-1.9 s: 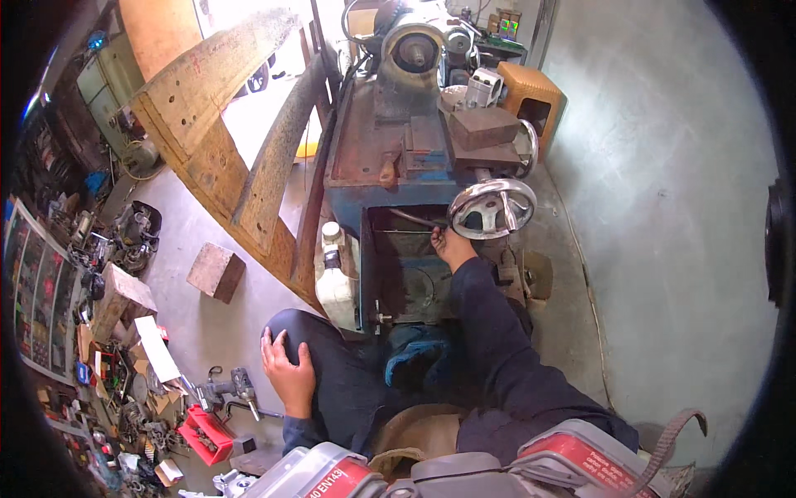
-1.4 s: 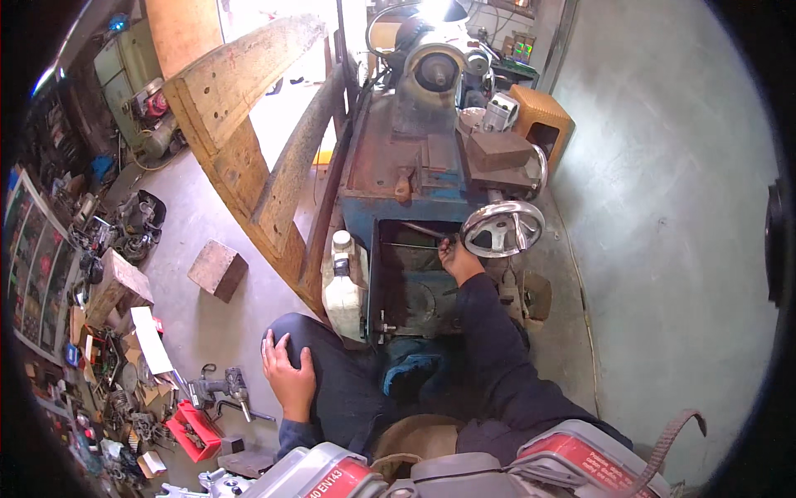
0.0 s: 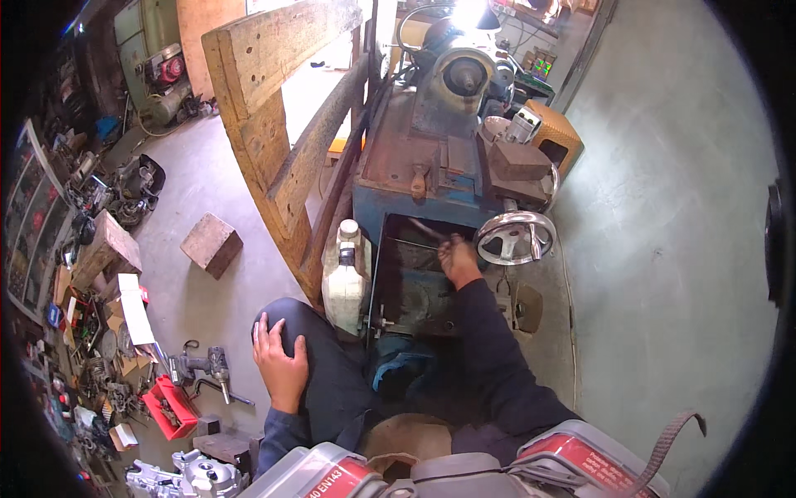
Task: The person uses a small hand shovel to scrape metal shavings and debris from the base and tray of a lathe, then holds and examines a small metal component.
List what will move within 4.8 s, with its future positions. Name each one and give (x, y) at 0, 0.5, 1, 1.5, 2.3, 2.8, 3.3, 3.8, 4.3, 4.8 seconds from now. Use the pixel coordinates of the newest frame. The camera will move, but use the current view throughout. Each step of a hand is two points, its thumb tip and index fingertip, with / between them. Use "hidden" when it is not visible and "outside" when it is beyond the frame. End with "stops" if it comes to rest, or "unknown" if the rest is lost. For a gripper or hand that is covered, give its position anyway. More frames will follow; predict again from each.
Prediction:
right hand: (457, 234)/(454, 236) (453, 238)/(450, 242) (441, 241)/(440, 246) (457, 242)/(445, 247) (484, 269)/(487, 260) (501, 261)/(499, 264) (500, 251)/(491, 256) (491, 266)/(490, 267) (448, 239)/(456, 229) (446, 231)/(449, 233)

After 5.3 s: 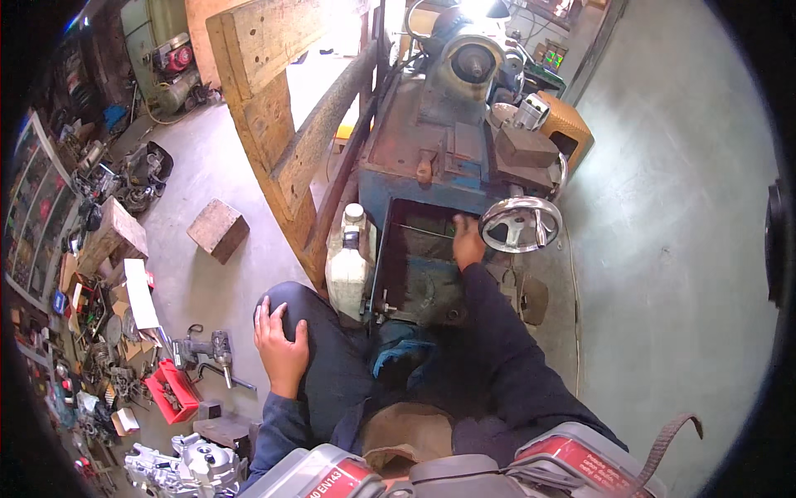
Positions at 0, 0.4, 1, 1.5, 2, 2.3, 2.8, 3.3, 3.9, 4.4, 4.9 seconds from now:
brownish rubber hose: (435, 218) (432, 219) (446, 216) (451, 217) (455, 217) (452, 218) (439, 217) (442, 216) (439, 218) (448, 216) (440, 215)

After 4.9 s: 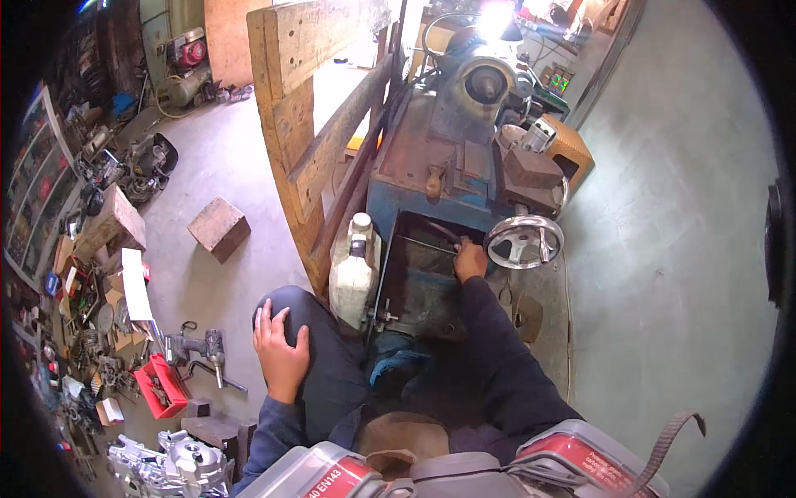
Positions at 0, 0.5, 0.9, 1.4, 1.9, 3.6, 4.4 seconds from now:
white plastic jug: (354, 271) (354, 271) (354, 271) (354, 271) (354, 271) (354, 271) (376, 276)
blue metal cabinet door: (384, 274) (384, 274) (384, 274) (384, 274) (384, 274) (387, 268) (417, 249)
right hand: (460, 245)/(464, 240) (457, 249)/(461, 245) (454, 253)/(459, 249) (456, 278)/(466, 258) (490, 341)/(507, 333) (377, 365)/(383, 350) (468, 262)/(467, 268)

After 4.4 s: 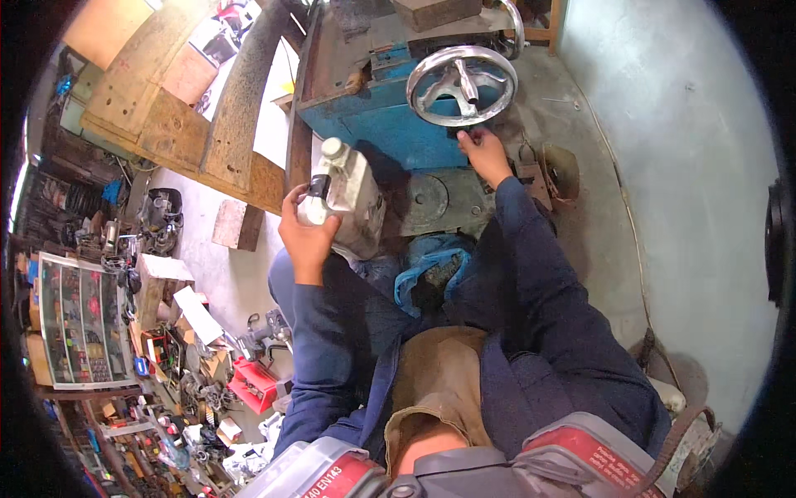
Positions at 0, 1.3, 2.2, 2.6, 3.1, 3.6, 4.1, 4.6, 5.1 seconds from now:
white plastic jug: (343, 199) (412, 144) stops
blue metal cabinet door: (383, 149) (367, 132) hidden hidden hidden hidden hidden hidden hidden
left hand: (328, 214)/(302, 189) (347, 213)/(320, 168) (454, 360)/(439, 349) (515, 177)/(489, 182) (590, 274)/(561, 288) (542, 351)/(521, 355) (611, 444)/(594, 446) (624, 393)/(592, 403) (712, 359)/(658, 397)
right hand: (456, 135)/(462, 141) (517, 260)/(537, 235) (581, 411)/(586, 413) (672, 364)/(666, 367) unknown

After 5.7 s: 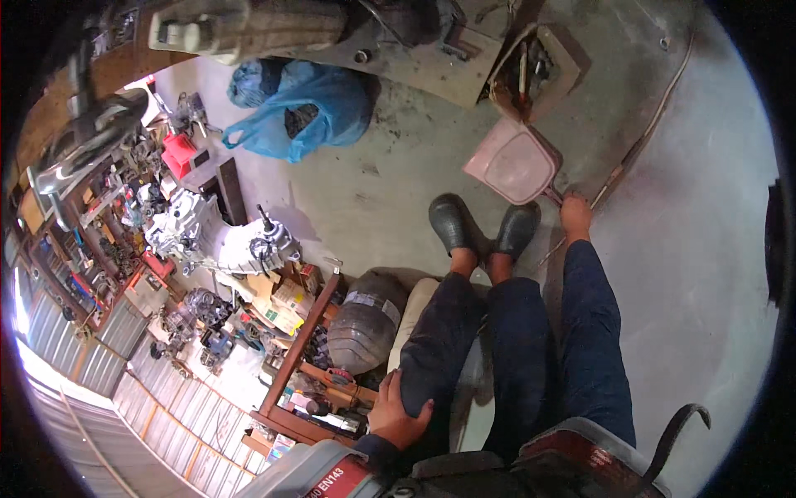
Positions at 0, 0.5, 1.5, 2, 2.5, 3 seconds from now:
pink hand shovel: (514, 163) (480, 183) (414, 150) (359, 205) (433, 153) (415, 142)
left hand: (431, 400)/(398, 369) (442, 395)/(415, 367) (442, 391)/(428, 363) (446, 389)/(432, 363) (438, 385)/(424, 359) (438, 385)/(424, 360)
right hand: (567, 202)/(568, 198) (515, 253)/(526, 234) (369, 205)/(396, 179) (388, 221)/(387, 212) (505, 212)/(486, 188) (478, 188)/(461, 169)

